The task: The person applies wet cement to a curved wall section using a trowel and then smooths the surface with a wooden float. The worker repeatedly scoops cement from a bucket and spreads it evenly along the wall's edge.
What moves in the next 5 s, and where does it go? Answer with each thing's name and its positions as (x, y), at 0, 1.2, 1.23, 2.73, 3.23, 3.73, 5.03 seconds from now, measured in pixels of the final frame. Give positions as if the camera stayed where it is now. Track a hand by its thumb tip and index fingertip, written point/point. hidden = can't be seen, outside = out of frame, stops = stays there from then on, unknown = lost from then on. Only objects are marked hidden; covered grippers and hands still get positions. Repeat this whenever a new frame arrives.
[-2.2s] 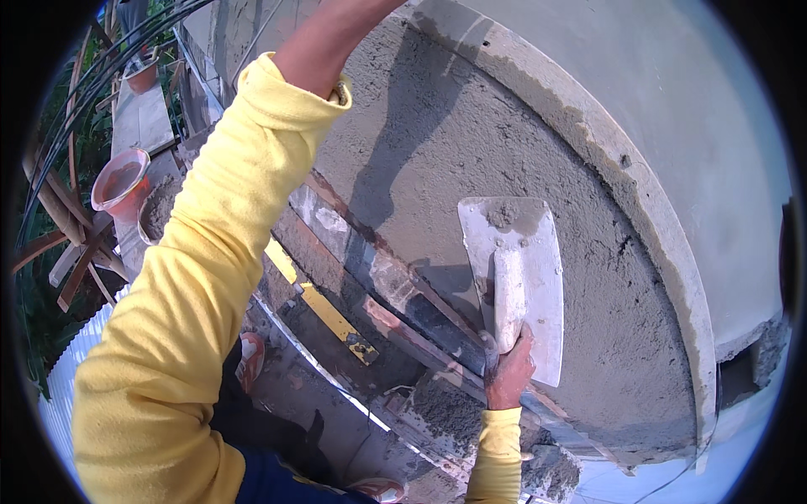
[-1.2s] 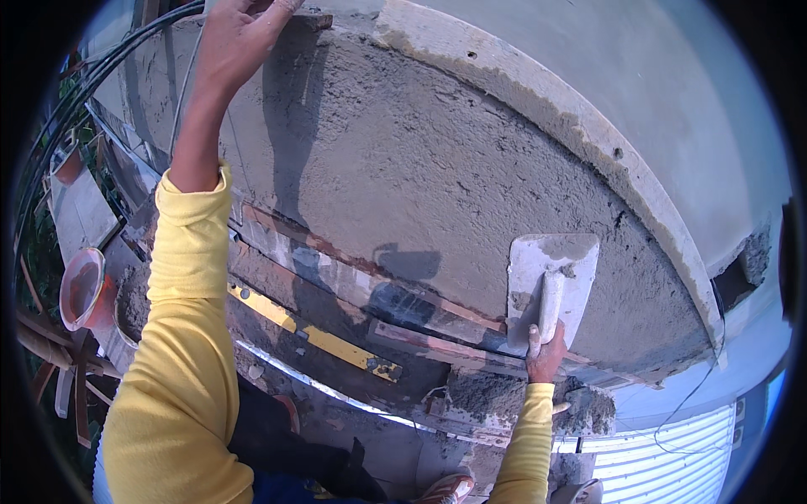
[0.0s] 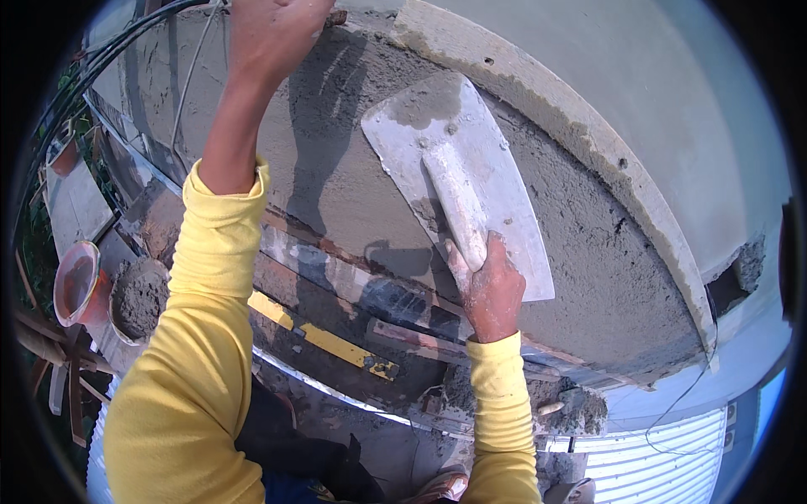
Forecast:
white rectangular plastering float with wooden handle: (459, 195) (546, 314) (551, 322) (529, 287) (453, 230) (566, 343) (555, 275)
right hand: (463, 256)/(496, 241) (512, 322)/(526, 332) (526, 331)/(538, 340) (497, 309)/(525, 306) (450, 288)/(476, 272) (561, 345)/(560, 351) (524, 292)/(538, 301)

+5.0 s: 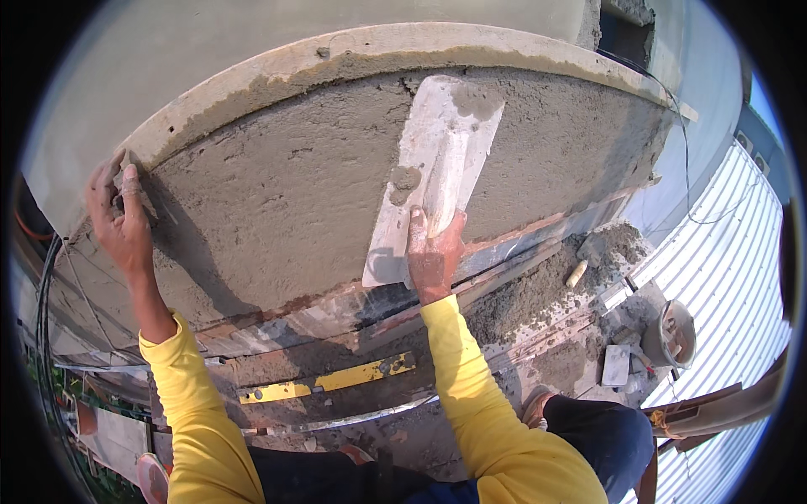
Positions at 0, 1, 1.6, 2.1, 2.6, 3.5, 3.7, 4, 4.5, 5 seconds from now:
white rectangular plastering float with wooden handle: (436, 176) (530, 121) (344, 146) (557, 123) (562, 123) (564, 118) (504, 118) (365, 141) (396, 193) (297, 190)
left hand: (126, 173)/(117, 156) (105, 166)/(97, 148) (74, 180)/(65, 165) (164, 128)/(158, 103) (437, 347)/(445, 330) (402, 425)/(402, 413) (392, 433)/(395, 422) (361, 459)/(365, 446) (351, 470)/(357, 457) (359, 457)/(359, 447)
right hand: (420, 215)/(447, 208) (564, 116)/(551, 123) (356, 138)/(383, 144) (594, 117)/(583, 122) (589, 117)/(583, 122) (590, 113)/(583, 120) (526, 110)/(527, 124) (332, 155)/(379, 166) (352, 252)/(395, 226) (320, 263)/(338, 213)

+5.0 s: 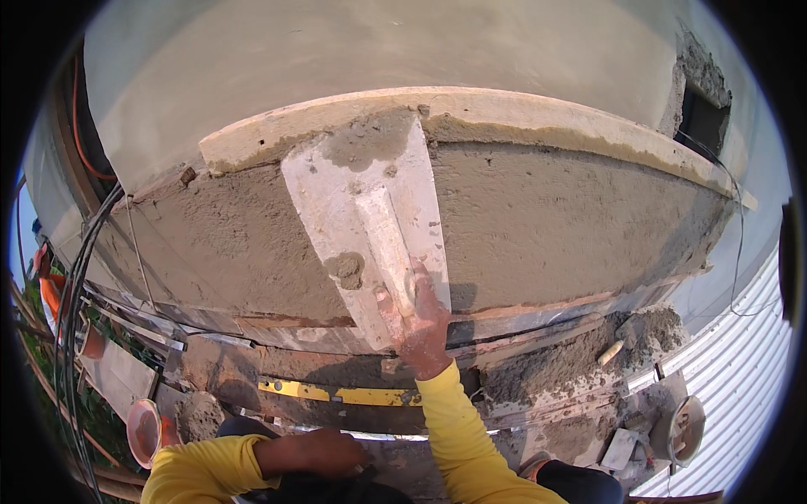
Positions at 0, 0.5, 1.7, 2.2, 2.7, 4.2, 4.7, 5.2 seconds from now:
white rectangular plastering float with wooden handle: (375, 224) (455, 219) (632, 212) (645, 264) (610, 241) (600, 288) (622, 313) (560, 302)
left hand: (358, 471)/(361, 462) (369, 472)/(371, 460) (426, 465)/(417, 452) (429, 457)/(419, 445) (412, 446)/(413, 434) (420, 446)/(412, 439) (442, 456)/(435, 447) (429, 454)/(423, 447)
right hand: (379, 297)/(408, 256) (458, 285)/(494, 250) (638, 222)/(628, 220) (659, 263)/(650, 265) (618, 250)/(618, 253) (615, 291)/(604, 291) (636, 312)/(628, 314) (576, 304)/(571, 307)

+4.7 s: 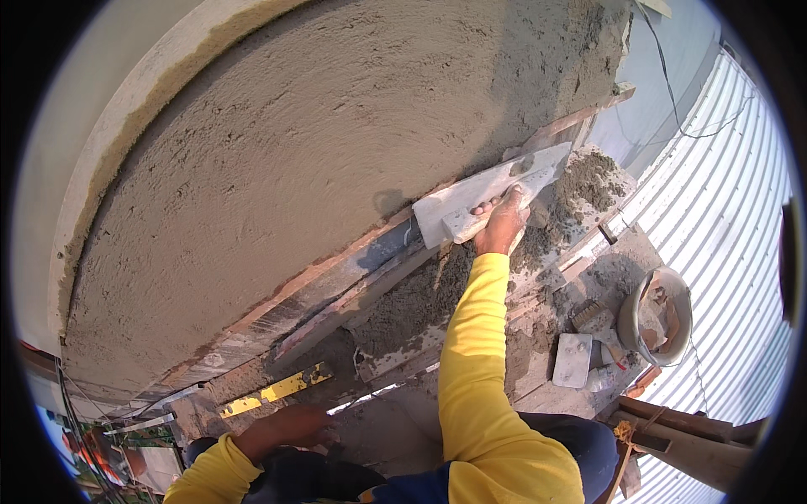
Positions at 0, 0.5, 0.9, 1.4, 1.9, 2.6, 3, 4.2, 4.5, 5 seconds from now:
white rectangular plastering float with wooden handle: (494, 195) (384, 226) (391, 216) (451, 177) (482, 156) (462, 143) (384, 118) (387, 114) (468, 137) (362, 125)
left hand: (334, 436)/(332, 425) (325, 435)/(324, 427) (327, 431)/(324, 423) (326, 428)/(321, 420) (326, 430)/(324, 423) (317, 432)/(316, 426) (315, 437)/(313, 431) (312, 434)/(311, 427) (308, 435)/(306, 429) (312, 440)/(310, 434)
right hand: (513, 187)/(507, 192) (404, 220)/(410, 221) (416, 208)/(424, 210) (472, 172)/(477, 176) (499, 151)/(501, 156) (490, 133)/(496, 137) (389, 128)/(426, 127) (381, 132)/(425, 126) (495, 129)/(501, 134) (342, 153)/(390, 139)

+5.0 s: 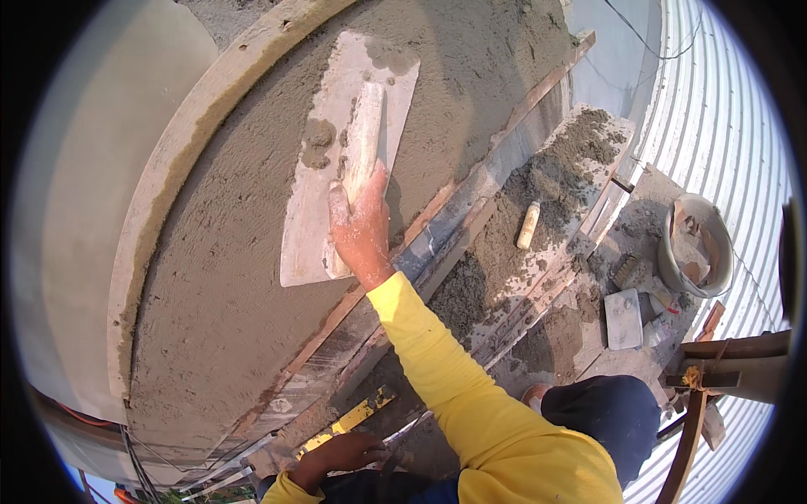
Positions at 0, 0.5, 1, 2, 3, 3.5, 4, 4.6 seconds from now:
white rectangular plastering float with wooden handle: (351, 157) (400, 268) (405, 247) (468, 171) (438, 202) (450, 180) (469, 159) (479, 151)
right hand: (340, 187)/(380, 162) (409, 263)/(418, 260) (415, 240)/(422, 239) (480, 154)/(483, 157) (448, 187)/(453, 187) (463, 172)/(470, 175) (481, 147)/(491, 149) (491, 135)/(494, 140)

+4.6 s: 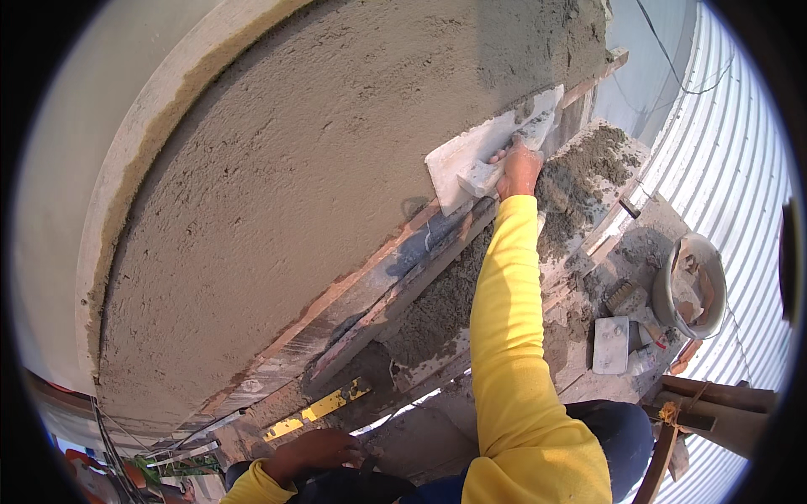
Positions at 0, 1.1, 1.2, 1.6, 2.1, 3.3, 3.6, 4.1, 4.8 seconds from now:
white rectangular plastering float with wooden handle: (497, 149) (347, 329) (336, 331) (341, 298) (372, 267) (403, 248) (352, 291) (408, 244) (321, 306)
left hand: (360, 460)/(358, 456) (310, 481)/(314, 469) (312, 485)/(315, 478) (300, 473)/(306, 465) (309, 466)/(317, 457) (321, 463)/(330, 446) (320, 464)/(324, 443) (324, 450)/(328, 432) (318, 464)/(328, 452)
right hand: (513, 135)/(515, 140) (351, 326)/(366, 319) (337, 330)/(356, 323) (351, 291)/(350, 293) (386, 255)/(394, 258) (415, 235)/(417, 236) (351, 288)/(369, 278) (416, 237)/(430, 230) (316, 307)/(342, 294)

